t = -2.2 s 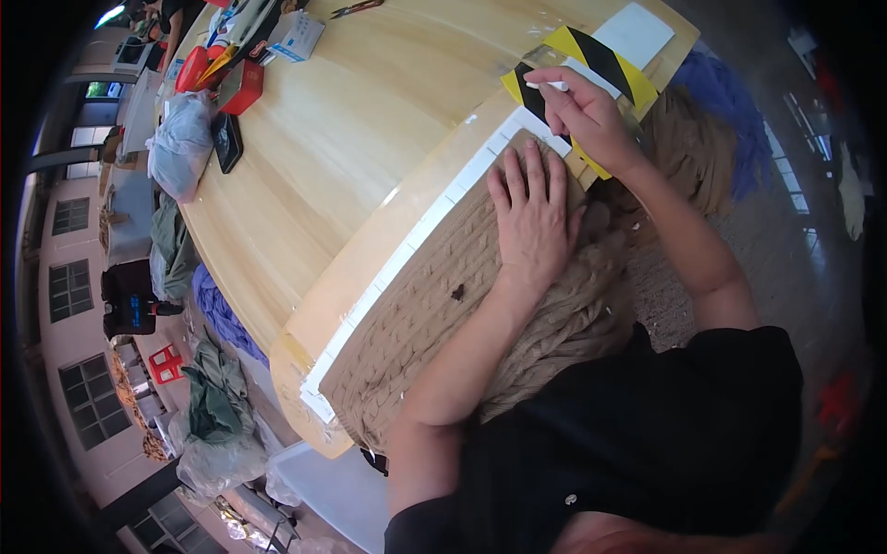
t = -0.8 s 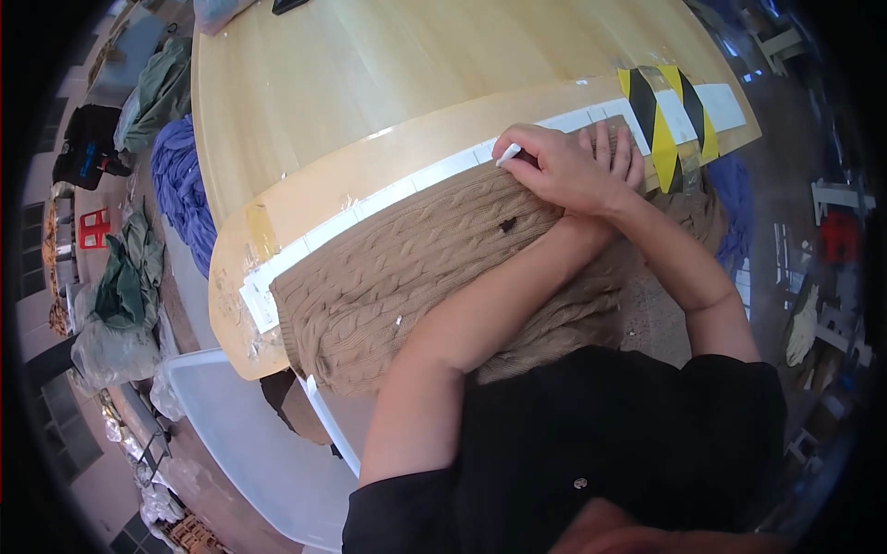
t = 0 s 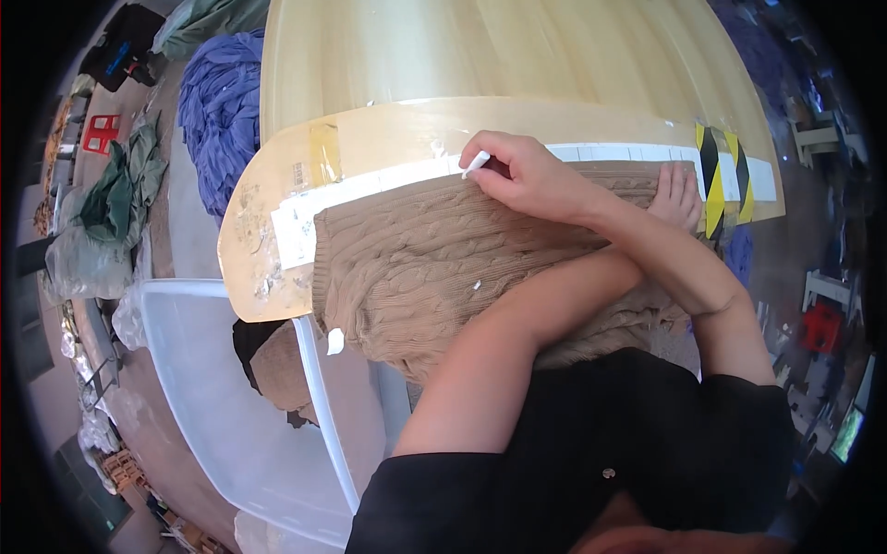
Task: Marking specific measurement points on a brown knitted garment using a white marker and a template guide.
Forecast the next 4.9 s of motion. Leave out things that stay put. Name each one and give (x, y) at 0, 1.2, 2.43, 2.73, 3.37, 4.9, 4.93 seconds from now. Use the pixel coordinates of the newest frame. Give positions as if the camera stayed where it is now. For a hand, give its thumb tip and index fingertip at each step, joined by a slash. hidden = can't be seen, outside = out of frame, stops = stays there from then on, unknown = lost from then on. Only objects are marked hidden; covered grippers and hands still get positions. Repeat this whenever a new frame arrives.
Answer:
white marker pen: (475, 163) (629, 187) hidden (575, 155) hidden (696, 104) (648, 125)
brown cable-knit sweater: (464, 263) (530, 310) (656, 290) (638, 288) (624, 234) (524, 13) (496, 28)
left hand: (690, 224)/(696, 190) (571, 106)/(569, 62) (426, 290)/(429, 280) (472, 236)/(467, 211) (354, 254)/(328, 258) (190, 67)/(206, 67) (218, 84)/(229, 86)
right hand: (472, 173)/(474, 167) (591, 239)/(588, 197) unknown

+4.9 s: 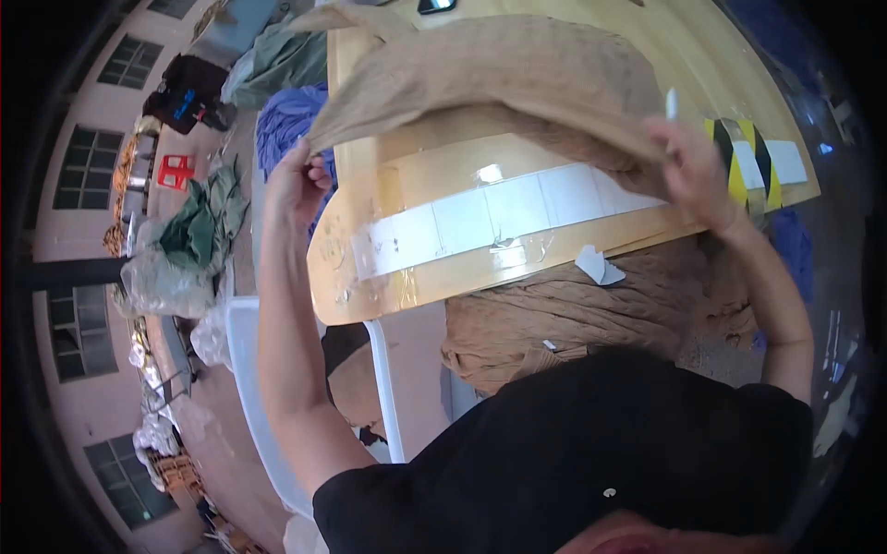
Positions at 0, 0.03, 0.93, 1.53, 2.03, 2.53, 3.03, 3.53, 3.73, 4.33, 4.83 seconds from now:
white marker pen: (671, 105) (637, 137) (698, 152) (700, 164) (700, 148) (711, 139) (714, 177) (678, 174) (667, 177) (603, 168) (525, 186)
brown cable-knit sweater: (506, 76) (495, 89) (481, 149) (533, 142) (609, 126) (634, 125) (574, 132) (553, 136) (544, 133) (520, 142) (511, 141)
left hand: (290, 132)/(302, 132) (312, 144)/(320, 145) (388, 247)/(384, 238) (377, 235)/(367, 220) (687, 202)/(696, 190) (703, 223)/(708, 195) (711, 243)/(712, 201) (702, 239)/(709, 209) (698, 231)/(710, 206) (714, 235)/(716, 200) (718, 228)/(718, 195)
right hand: (683, 109)/(671, 88) (656, 147)/(642, 131) (700, 173)/(684, 157) (710, 181)/(687, 158) (705, 164)/(691, 156) (707, 149)/(697, 137) (710, 183)/(707, 179) (681, 181)/(682, 178) (668, 183)/(666, 179) (599, 182)/(601, 178) (526, 198)/(530, 195)

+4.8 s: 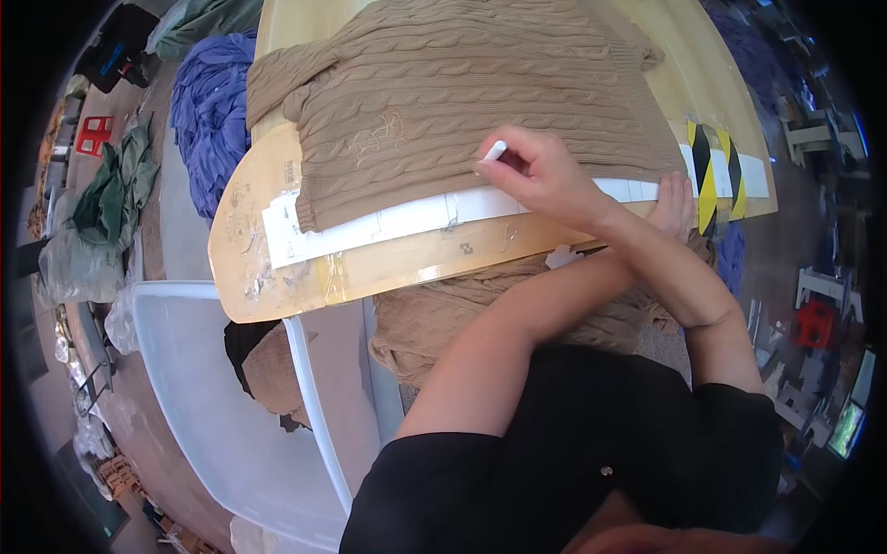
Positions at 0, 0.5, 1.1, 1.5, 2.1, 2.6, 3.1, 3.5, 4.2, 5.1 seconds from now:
white marker pen: (492, 154) (400, 173) (640, 69) (536, 284) (771, 348) (698, 346) (723, 360) (652, 309) hidden (625, 237)
brown cable-knit sweater: (464, 97) (478, 89) (429, 112) (380, 108) (270, 388) stops
brown cable-knit sweater: (443, 312) (443, 312) (443, 312) (483, 303) (552, 303) (508, 284) (438, 250) (381, 279) (446, 267) (453, 259)
left hand: (682, 224)/(688, 193) (685, 223)/(690, 191) (592, 103)/(591, 65) (326, 37)/(302, 41) (360, 353)/(340, 314) (428, 320)/(426, 318) (373, 516)/(363, 440) (226, 547)/(188, 532) (487, 319)/(487, 274) (455, 334)/(458, 261)
right hand: (493, 169)/(496, 166) (406, 187)/(405, 181) (649, 77)/(621, 58) (561, 322)/(546, 303) (742, 407)/(761, 380) (685, 380)/(688, 366) (648, 436)/(663, 421) (631, 391)/(603, 341) (592, 346)/(590, 308) (604, 301)/(589, 269)

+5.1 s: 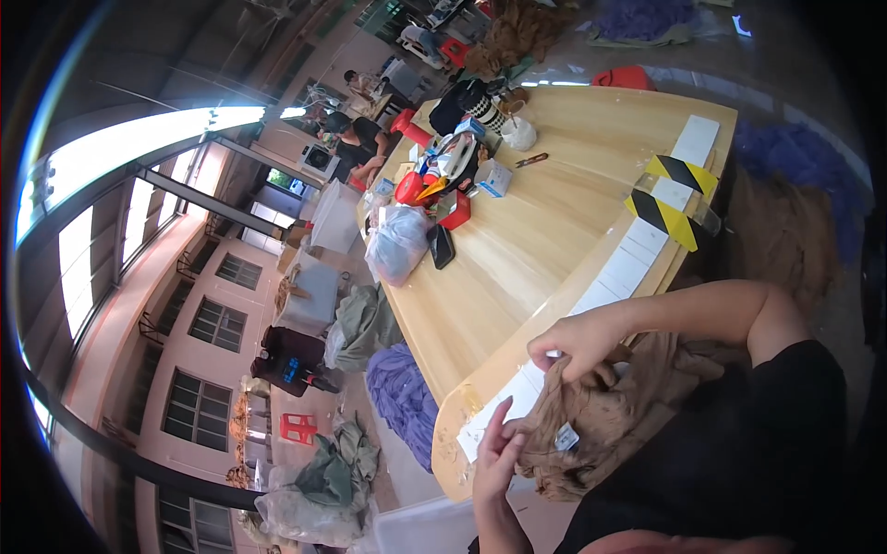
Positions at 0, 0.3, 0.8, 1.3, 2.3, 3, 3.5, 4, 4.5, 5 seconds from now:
white marker pen: (554, 355) (502, 342) (652, 166) (669, 189) (640, 231) (631, 228) stops
brown cable-knit sweater: (603, 415) (587, 423) (572, 378) (577, 406) (584, 382) (589, 377) (585, 375) (582, 380) (582, 377) (581, 373)
left hand: (525, 439)/(516, 409) (506, 416)/(510, 400) (448, 468)/(446, 457) (492, 453)/(488, 447) (486, 437)/(485, 440) stops
right hand: (569, 386)/(548, 379) (545, 380)/(528, 365) (658, 196)/(646, 182) (669, 209)/(663, 200) (647, 252)/(636, 237) (632, 239)/(629, 233) stops

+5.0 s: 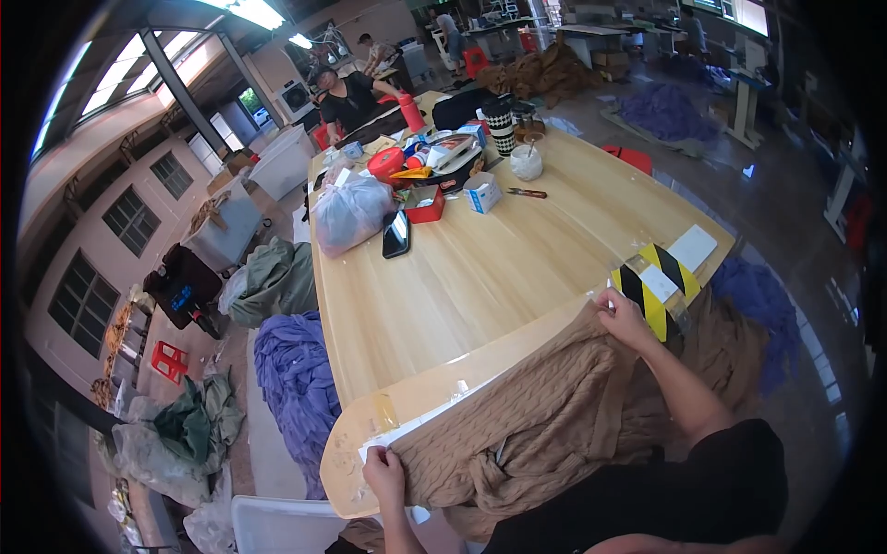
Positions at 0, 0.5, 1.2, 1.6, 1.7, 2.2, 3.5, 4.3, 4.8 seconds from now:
white marker pen: (606, 303) (609, 307) (576, 174) (601, 262) (602, 269) (600, 294) (624, 307) (631, 305) (611, 317)
brown cable-knit sweater: (520, 422) (523, 429) (526, 420) (522, 414) (520, 415) (523, 419) (535, 422) (549, 410) (541, 418)
left hand: (388, 453)/(386, 455) (391, 457)/(389, 457) (390, 452)/(388, 455) (388, 453)/(386, 455) (388, 452)/(386, 454) (389, 454)/(387, 456) (589, 355)/(584, 334) (630, 366)/(619, 332) (632, 363)/(621, 330)
right hand: (603, 313)/(604, 305) (605, 313)/(607, 306) (575, 177)/(570, 173) (601, 265)/(600, 261) (601, 272)/(601, 268) (597, 299)/(597, 292) (611, 336)/(615, 313) (625, 311)/(622, 310) (611, 324)/(608, 321)

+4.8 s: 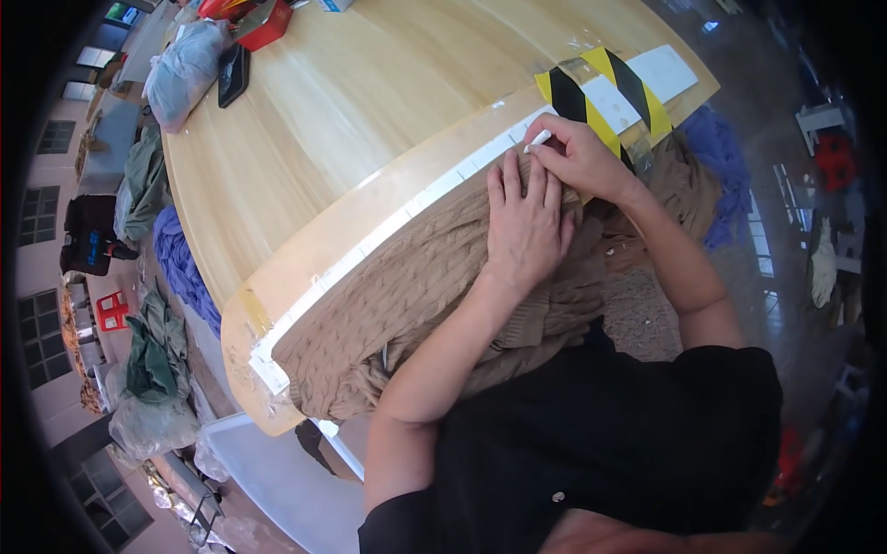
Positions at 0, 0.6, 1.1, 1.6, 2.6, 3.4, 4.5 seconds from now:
white marker pen: (538, 140) (466, 167) (393, 202) (346, 245) (280, 307) (180, 331) hidden
brown cable-knit sweater: (437, 291) (408, 304) (398, 315) (408, 319) (411, 322) (401, 371) (284, 199)
left hand: (569, 214)/(553, 163) (568, 213)/(554, 173) (577, 202)/(555, 155) (584, 195)/(564, 154) (588, 192)/(564, 148) (361, 396)/(356, 387) (332, 243)/(279, 219)
right hand: (538, 151)/(532, 145) (467, 181)/(472, 174) (392, 227)/(406, 215) (352, 258)/(359, 253) (282, 323)/(292, 308) (268, 379)/(230, 388) unknown

